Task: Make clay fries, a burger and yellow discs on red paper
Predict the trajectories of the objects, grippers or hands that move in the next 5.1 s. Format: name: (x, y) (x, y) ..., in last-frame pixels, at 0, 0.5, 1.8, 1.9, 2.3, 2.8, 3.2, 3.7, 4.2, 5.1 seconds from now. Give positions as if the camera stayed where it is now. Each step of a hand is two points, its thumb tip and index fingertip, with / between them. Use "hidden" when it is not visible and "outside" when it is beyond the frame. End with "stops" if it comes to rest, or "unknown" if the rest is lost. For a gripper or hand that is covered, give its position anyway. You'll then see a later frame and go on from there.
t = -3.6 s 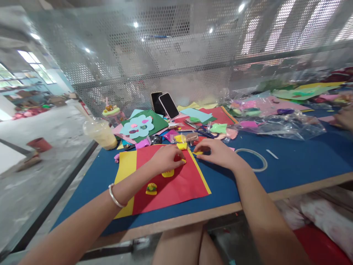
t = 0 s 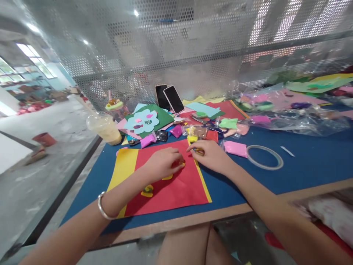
round yellow clay piece: hidden (196, 165) (193, 156) (193, 155) (195, 150) (191, 149) (186, 156) (180, 156) (183, 152) (167, 138)
left hand: (184, 165)/(182, 165) (182, 166)/(180, 164) (176, 167)/(183, 164) (177, 167)/(182, 165) (176, 167)/(184, 163) (177, 163)/(183, 159) (182, 157)/(186, 156) (178, 154)/(178, 154) (182, 155)/(183, 146) (170, 139)/(171, 140)
right hand: (194, 153)/(187, 153) (189, 164)/(185, 165) (191, 160)/(187, 161) (191, 160)/(187, 159) (196, 151)/(192, 151) (189, 152)/(187, 149) (184, 158)/(184, 151) (183, 154)/(186, 157) (184, 151)/(187, 152) (188, 147)/(190, 147)

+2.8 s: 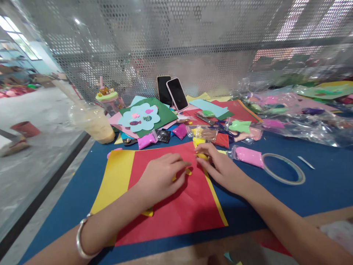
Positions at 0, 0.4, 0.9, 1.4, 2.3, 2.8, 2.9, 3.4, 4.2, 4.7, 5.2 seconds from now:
round yellow clay piece: (202, 156) (198, 166) (190, 165) (193, 160) (175, 142) (184, 152) (187, 150) (186, 152) (188, 155) (180, 151) (183, 152)
left hand: (185, 172)/(190, 167) (194, 168)/(198, 166) (188, 163)/(188, 163) (193, 165)/(194, 153) (179, 144)/(179, 145) (180, 152)/(186, 150) (181, 155)/(189, 150) (182, 152)/(186, 151) (189, 160)/(191, 152) (182, 151)/(184, 149) (181, 154)/(183, 152)
right hand: (199, 159)/(196, 155) (196, 169)/(194, 158) (195, 164)/(196, 166) (195, 160)/(196, 159) (199, 153)/(199, 153) (197, 148)/(191, 147) (190, 150)/(183, 152) (188, 151)/(177, 158) (188, 158)/(182, 149) (201, 152)/(190, 138) (204, 153)/(201, 152)

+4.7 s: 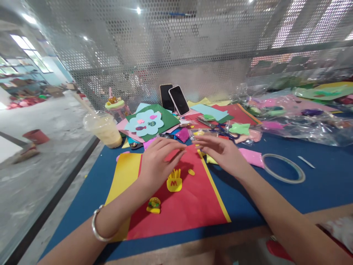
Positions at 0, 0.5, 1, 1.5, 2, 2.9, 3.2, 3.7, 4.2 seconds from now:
round yellow clay piece: (183, 152) (186, 153) (189, 154) (189, 159) (189, 159) (184, 154) (187, 157) (173, 142) (186, 156)
left hand: (185, 152)/(187, 150) (184, 155)/(186, 153) (190, 157)/(189, 152) (187, 159)/(187, 159) (189, 160)/(195, 153) (185, 155)/(189, 152) (187, 160)/(193, 150) (178, 143)/(178, 141) (185, 156)/(187, 156)
right hand: (202, 153)/(192, 140) (206, 154)/(203, 154) (191, 161)/(189, 153) (190, 161)/(191, 158) (190, 158)/(189, 155) (193, 151)/(195, 150) (189, 159)/(191, 154) (203, 150)/(201, 151) (189, 158)/(188, 154)

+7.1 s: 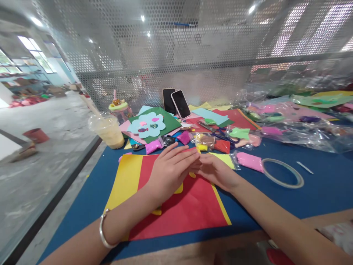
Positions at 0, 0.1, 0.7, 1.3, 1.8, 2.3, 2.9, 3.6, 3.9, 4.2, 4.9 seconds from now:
left hand: (192, 164)/(201, 157) (191, 163)/(200, 157) (193, 162)/(196, 155) (191, 161)/(194, 155) (192, 162)/(196, 156) (193, 164)/(196, 155) (189, 160)/(194, 152) (190, 157)/(189, 156) (190, 155)/(189, 157) (191, 157)/(189, 153) (192, 162)/(192, 160)
right hand: (197, 162)/(190, 161) (196, 159)/(191, 161) (192, 160)/(184, 164) (192, 158)/(183, 161) (191, 162)/(184, 165) (191, 161)/(184, 167) (194, 154)/(185, 159) (191, 157)/(187, 160) (190, 159)/(188, 160) (193, 155)/(192, 157) (193, 156)/(193, 156)

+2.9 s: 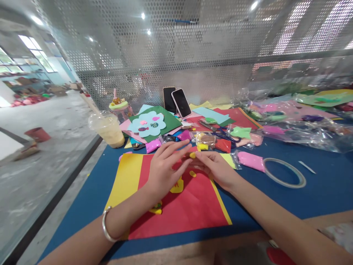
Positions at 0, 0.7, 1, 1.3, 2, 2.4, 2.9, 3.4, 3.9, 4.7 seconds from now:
left hand: (190, 159)/(194, 151) (191, 156)/(190, 156) (191, 154)/(189, 157) (191, 156)/(190, 152) (192, 161)/(192, 159) (193, 158)/(190, 161) (190, 155)/(189, 156) (191, 154)/(189, 159) (192, 155)/(189, 159) (191, 160)/(190, 154)
right hand: (194, 154)/(186, 158) (191, 156)/(188, 159) (191, 158)/(188, 159) (193, 154)/(192, 156) (193, 155)/(193, 156) (194, 154)/(194, 155) (191, 158)/(191, 154) (191, 161)/(189, 155) (192, 159)/(192, 157) (192, 155)/(192, 159)

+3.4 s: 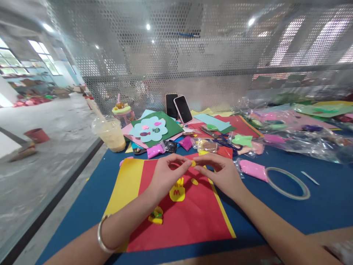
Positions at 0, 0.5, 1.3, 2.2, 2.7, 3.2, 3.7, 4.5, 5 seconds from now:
round yellow clay piece: (193, 163) (195, 164) (194, 164) (202, 177) (203, 184) (202, 175) (205, 176) (204, 185) (205, 186)
left hand: (194, 162)/(191, 166) (195, 162)/(192, 166) (194, 167)/(193, 162) (201, 176)/(197, 174) (193, 178)/(193, 179) (207, 178)/(204, 182) (206, 181)/(202, 177) (197, 174)/(198, 172) (189, 182)/(199, 186)
right hand: (194, 169)/(192, 162) (195, 167)/(195, 164) (196, 162)/(194, 166) (200, 174)/(202, 179) (203, 180)/(204, 185) (204, 174)/(203, 178) (205, 175)/(206, 177) (205, 181)/(206, 185) (204, 182)/(208, 186)

